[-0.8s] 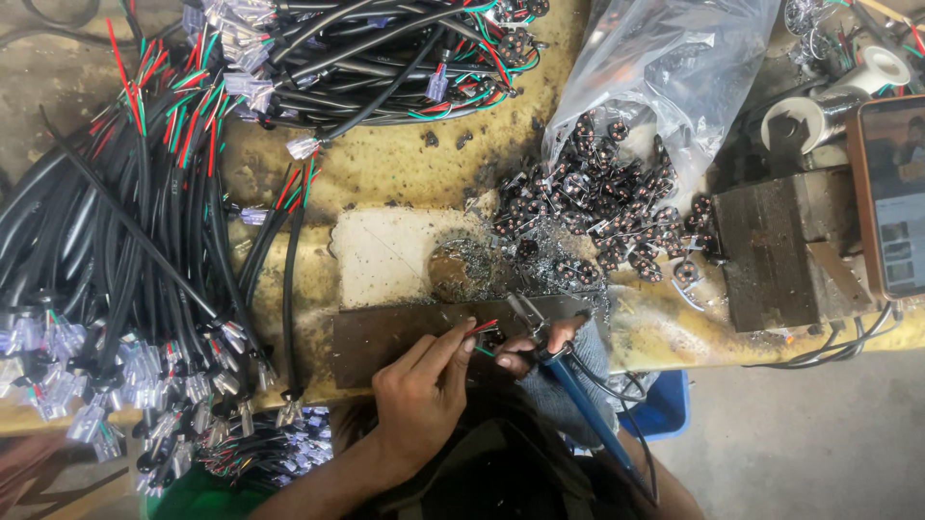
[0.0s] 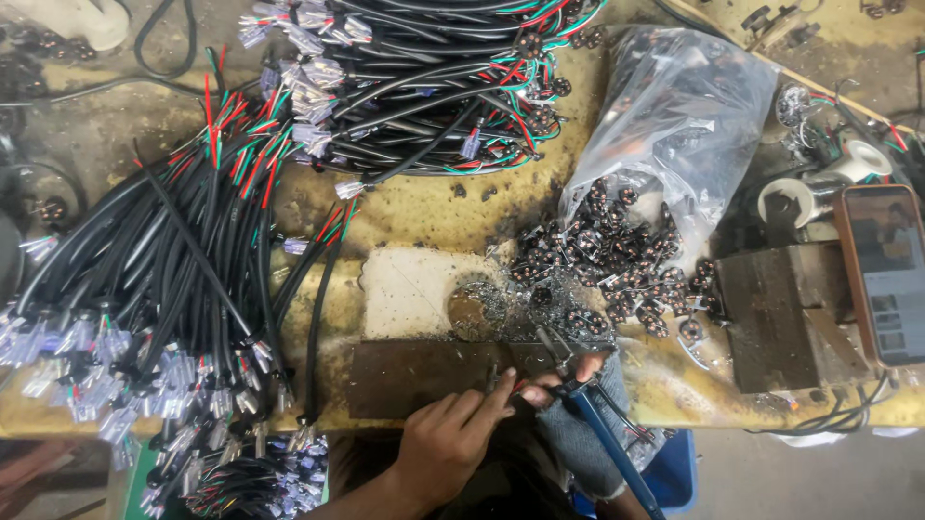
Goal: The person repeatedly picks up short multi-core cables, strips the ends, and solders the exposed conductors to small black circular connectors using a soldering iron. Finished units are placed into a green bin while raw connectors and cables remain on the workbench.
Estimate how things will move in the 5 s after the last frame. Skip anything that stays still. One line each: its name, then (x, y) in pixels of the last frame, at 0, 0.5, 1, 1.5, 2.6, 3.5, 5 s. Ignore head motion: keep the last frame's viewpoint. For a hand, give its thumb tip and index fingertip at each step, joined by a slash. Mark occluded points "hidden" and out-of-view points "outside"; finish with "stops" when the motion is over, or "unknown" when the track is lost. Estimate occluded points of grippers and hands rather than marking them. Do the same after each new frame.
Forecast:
blue-handled soldering iron: (593, 415) (590, 420) (580, 438) (581, 432) (568, 493) (569, 484) (582, 472)
short black multi-core cable: (491, 406) (468, 405) (476, 392) (443, 354) (470, 398) stops
small black circular connector: (522, 400) (517, 391) (510, 387) (501, 383) hidden hidden hidden
left hand: (505, 412)/(508, 372) (498, 400)/(493, 388) (490, 387)/(481, 378) (466, 341)/(455, 340) (494, 388)/(486, 383) stops
right hand: (530, 395)/(573, 376) (523, 399)/(549, 390) (514, 395)/(550, 384) (514, 409)/(534, 392) (537, 442)/(544, 443) (546, 425)/(560, 427) (566, 414)/(571, 417)

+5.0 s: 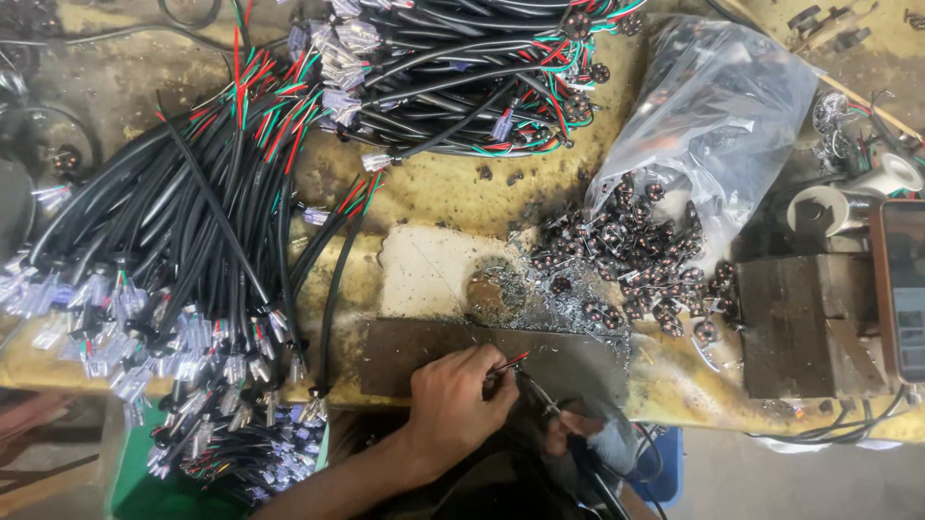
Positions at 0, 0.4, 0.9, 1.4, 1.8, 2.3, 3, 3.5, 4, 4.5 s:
blue-handled soldering iron: (585, 462) (584, 458) (603, 477) (597, 471) (595, 451) (565, 411) (573, 421) (578, 417) (581, 418) (598, 428)
short black multi-core cable: (493, 380) (492, 378) (492, 383) (493, 381) (494, 380) (492, 380) (487, 384) (480, 391) (514, 375) (472, 361)
small black circular connector: hidden hidden hidden hidden hidden hidden (526, 383) (518, 370) (522, 369) (504, 378)
left hand: (512, 373)/(498, 368) (512, 373)/(499, 370) (512, 377)/(500, 372) (511, 376)/(501, 370) (511, 375)/(498, 371) (518, 378)/(495, 369) (512, 381)/(500, 367) (512, 384)/(507, 370) (514, 374)/(511, 364) (500, 352)/(486, 357)
right hand: (574, 404)/(577, 407) (553, 411)/(547, 414) (563, 423)/(569, 426) (565, 416)/(569, 418) (555, 417)/(561, 395) (518, 381)/(551, 368) (531, 385)/(561, 381) (527, 378)/(565, 366) (523, 377)/(560, 362) (545, 398)/(559, 385)

